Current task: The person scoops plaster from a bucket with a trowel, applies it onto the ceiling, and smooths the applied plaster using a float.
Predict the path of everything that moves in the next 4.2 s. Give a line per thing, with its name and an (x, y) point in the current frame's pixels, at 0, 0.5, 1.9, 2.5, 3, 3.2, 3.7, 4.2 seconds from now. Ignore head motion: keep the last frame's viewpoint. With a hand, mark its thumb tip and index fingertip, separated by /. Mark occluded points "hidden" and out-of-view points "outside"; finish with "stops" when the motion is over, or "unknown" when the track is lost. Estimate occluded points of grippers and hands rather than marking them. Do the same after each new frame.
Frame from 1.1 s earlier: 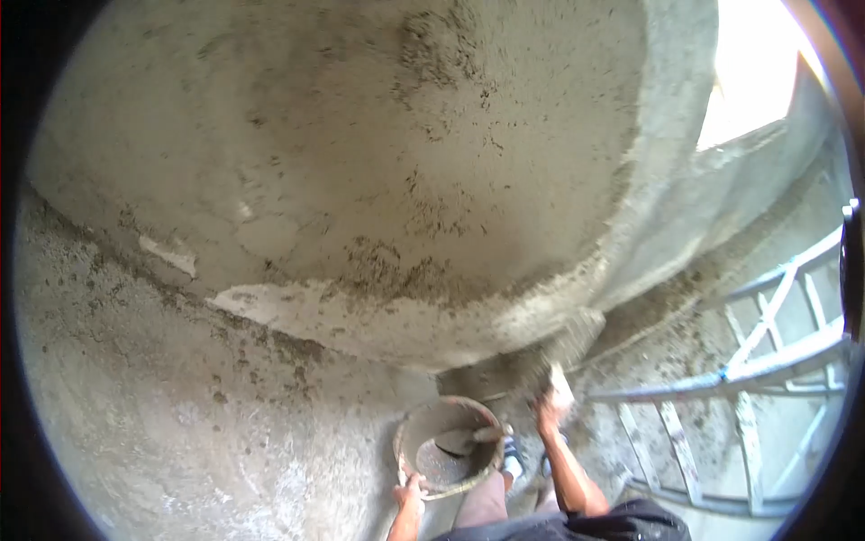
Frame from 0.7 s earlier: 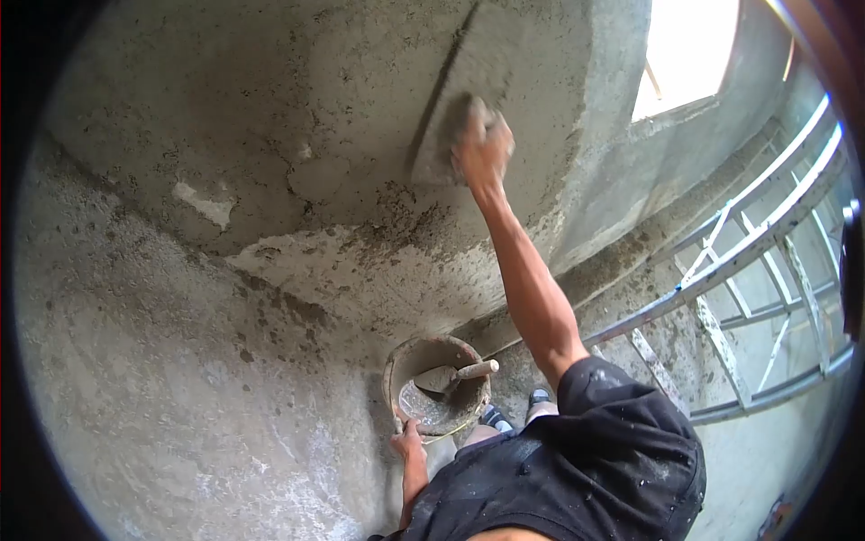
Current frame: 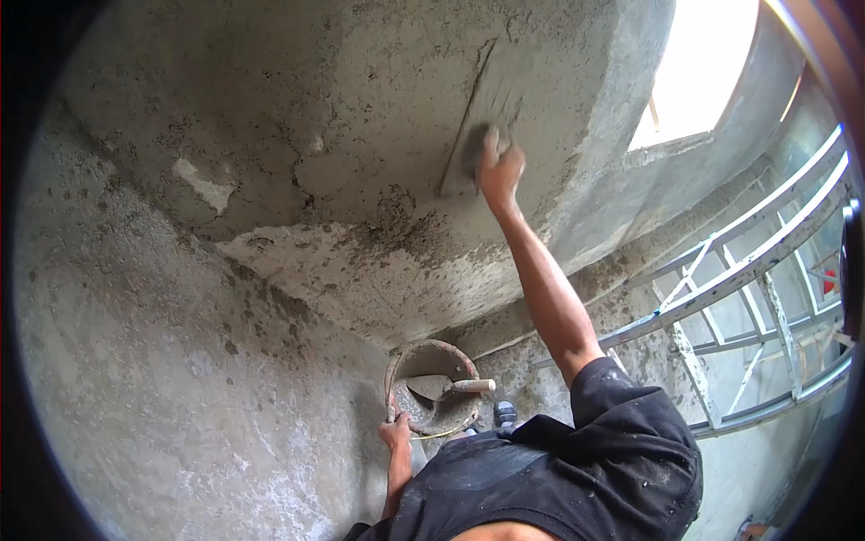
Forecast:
rectangular plastering float: (489, 119) (540, 35) (558, 64) (511, 139) (419, 64) (455, 153) (564, 100) (547, 140)
round plaster bucket with trowel: (434, 388) (436, 398) (443, 397) (441, 397) (452, 394) (457, 397) (459, 404) (449, 401)
left hand: (407, 414)/(402, 419) (413, 428)/(411, 434) (422, 427)/(421, 434) (418, 420)/(411, 429) (425, 419)/(419, 427) (432, 421)/(425, 429) (436, 429)/(430, 438) (428, 428)/(423, 437)
right hand: (494, 124)/(509, 125) (537, 7)/(553, 30) (555, 78)/(566, 80) (511, 153)/(524, 146) (437, 75)/(432, 53) (481, 183)/(467, 166) (560, 128)/(573, 123) (547, 157)/(558, 159)

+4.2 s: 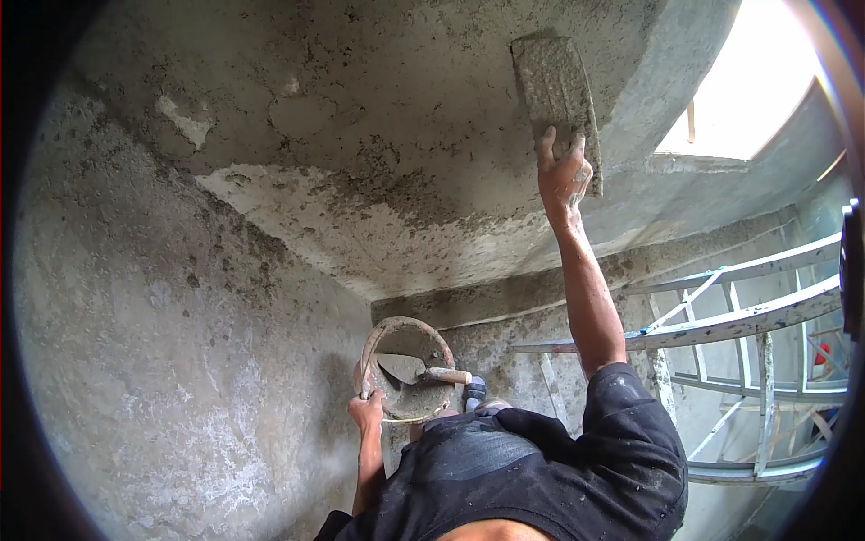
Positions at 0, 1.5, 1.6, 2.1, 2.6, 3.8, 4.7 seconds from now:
rectangular plastering float: (557, 115) (507, 107) (516, 117) (517, 123) (472, 29) (493, 134) (537, 197)
round plaster bucket with trowel: (407, 369) (405, 375) (404, 372) (408, 374) (401, 371) (384, 372) (381, 369)
left hand: (379, 392)/(373, 400) (375, 399)/(369, 405) (375, 395)/(369, 403) (379, 394)/(371, 402) (375, 394)/(369, 401) (360, 397)/(356, 403) (354, 392)/(348, 401)
right hand: (552, 134)/(566, 139) (508, 119)/(516, 122) (516, 124)/(524, 126) (519, 132)/(525, 137) outside (492, 151)/(500, 151) (530, 214)/(542, 218)

